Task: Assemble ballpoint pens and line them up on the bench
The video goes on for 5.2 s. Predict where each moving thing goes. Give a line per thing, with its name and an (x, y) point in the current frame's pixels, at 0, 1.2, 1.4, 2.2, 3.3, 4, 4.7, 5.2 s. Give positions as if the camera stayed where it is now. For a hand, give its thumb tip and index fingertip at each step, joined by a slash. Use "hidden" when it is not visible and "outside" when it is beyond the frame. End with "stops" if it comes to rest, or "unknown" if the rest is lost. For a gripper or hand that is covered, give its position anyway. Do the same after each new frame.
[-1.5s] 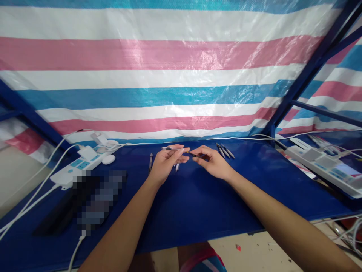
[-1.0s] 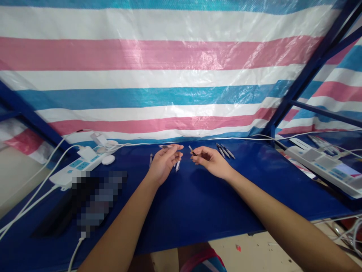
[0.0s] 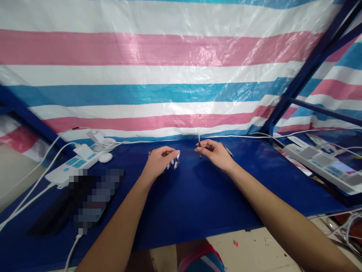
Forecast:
dark pen grip with refill: (200, 147) (214, 144) (216, 144) (216, 151) stops
white pen barrels: (176, 162) (170, 154) (170, 152) (171, 157) (173, 161) (174, 163) (169, 163) (165, 164)
left hand: (181, 151)/(178, 154) (184, 164)/(186, 159) (183, 159)/(184, 157) (166, 157)/(175, 149) (170, 158)/(178, 154) (174, 157)/(180, 154) (163, 155)/(165, 152) (160, 155)/(162, 152)
right hand: (196, 149)/(197, 146) (213, 148)/(216, 141) (216, 147)/(218, 142) (181, 172)/(178, 157) (181, 167)/(175, 160) (177, 175)/(175, 157) (176, 177)/(172, 163) (173, 181)/(168, 165)

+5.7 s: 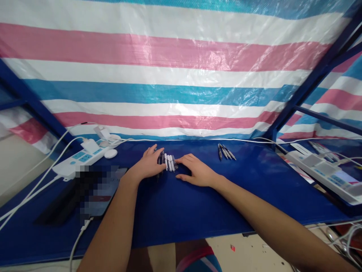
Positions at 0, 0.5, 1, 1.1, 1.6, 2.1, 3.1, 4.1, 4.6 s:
gray ballpoint pen: hidden hidden (152, 151) (151, 152) (147, 150) (182, 152) (185, 152) (184, 151) (177, 146)
left hand: (164, 165)/(163, 149) (161, 167)/(162, 148) (151, 155)/(152, 144) (150, 157)/(149, 146) (147, 154)/(148, 146) (184, 152)/(182, 142) (188, 153)/(187, 151) (187, 153)/(184, 151) (178, 146)/(177, 137)
right hand: (177, 179)/(172, 164) (176, 185)/(169, 167) (179, 182)/(173, 163) (180, 181)/(174, 162) (183, 176)/(178, 160) (191, 154)/(186, 154) (196, 152)/(196, 151) (199, 153)/(200, 150) (204, 146)/(206, 147)

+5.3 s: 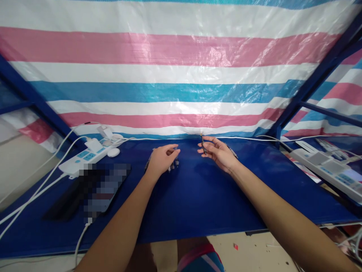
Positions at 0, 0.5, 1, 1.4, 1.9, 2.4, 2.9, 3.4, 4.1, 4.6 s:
dark pen grip with refill: (204, 146) (199, 146) (200, 147) (199, 150) (200, 150) (198, 149) (201, 150) (203, 146) (222, 144) (222, 144)
left hand: (180, 151)/(179, 147) (178, 153)/(178, 149) (180, 151)/(181, 149) (179, 151)/(182, 150) (180, 152)/(182, 151) (180, 152)/(182, 152) (180, 153)/(182, 153) (179, 153)/(181, 152) (157, 145)/(158, 145) (152, 152)/(147, 151)
right hand: (204, 145)/(203, 140) (201, 149)/(199, 141) (200, 151)/(205, 130) (199, 154)/(200, 139) (196, 158)/(199, 141) (199, 155)/(199, 137) (198, 158)/(200, 140) (203, 152)/(201, 137) (218, 150)/(220, 137) (215, 144)/(218, 135)

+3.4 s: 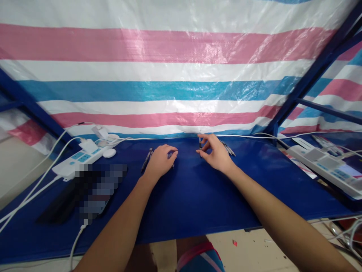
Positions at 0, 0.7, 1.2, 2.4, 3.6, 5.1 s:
dark pen grip with refill: (200, 145) (220, 143) (219, 142) (215, 147) hidden hidden
gray ballpoint pen: (147, 159) hidden hidden (175, 148) (180, 149) (169, 142)
dark pen grip with refill: hidden hidden hidden hidden (193, 152) (196, 142)
left hand: (177, 152)/(179, 152) (154, 145)/(155, 145) (149, 152)/(144, 151) (175, 142)/(177, 144) (188, 149)/(189, 151) (176, 144)/(178, 143)
right hand: (200, 151)/(198, 136) (216, 148)/(218, 135) (213, 143)/(216, 134) (194, 151)/(191, 149) (194, 150)/(192, 152) (199, 146)/(200, 144)

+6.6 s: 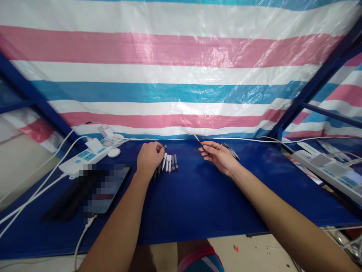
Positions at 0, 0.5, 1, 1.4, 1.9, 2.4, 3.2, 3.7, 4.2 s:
dark pen grip with refill: (201, 144) (202, 147) (203, 152) (201, 151) (202, 148) (205, 151) (203, 152) (207, 152) (216, 146)
right hand: (204, 148)/(203, 145) (204, 153)/(204, 132) (204, 155)/(202, 139) (203, 155)/(202, 137) (203, 156)/(202, 137) (202, 158)/(204, 139) (206, 155)/(203, 139) (208, 154)/(206, 138) (213, 143)/(216, 132)

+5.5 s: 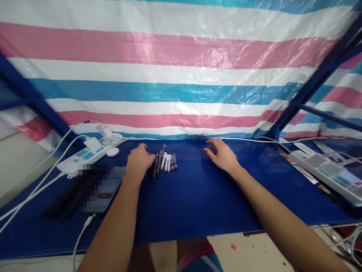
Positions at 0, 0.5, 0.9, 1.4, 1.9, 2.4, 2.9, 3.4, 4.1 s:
gray ballpoint pen: hidden (160, 157) (187, 151) (189, 151) (188, 151) stops
left hand: (152, 156)/(148, 148) (163, 148)/(159, 146) (186, 151)/(182, 147) (191, 154)/(189, 150) stops
right hand: (206, 150)/(206, 144) (202, 152)/(201, 146) (197, 152)/(196, 157) (199, 150)/(199, 151) (200, 151)/(199, 151) (200, 151)/(199, 150) (198, 151)/(196, 153) (197, 152)/(196, 153) (197, 154)/(195, 151)

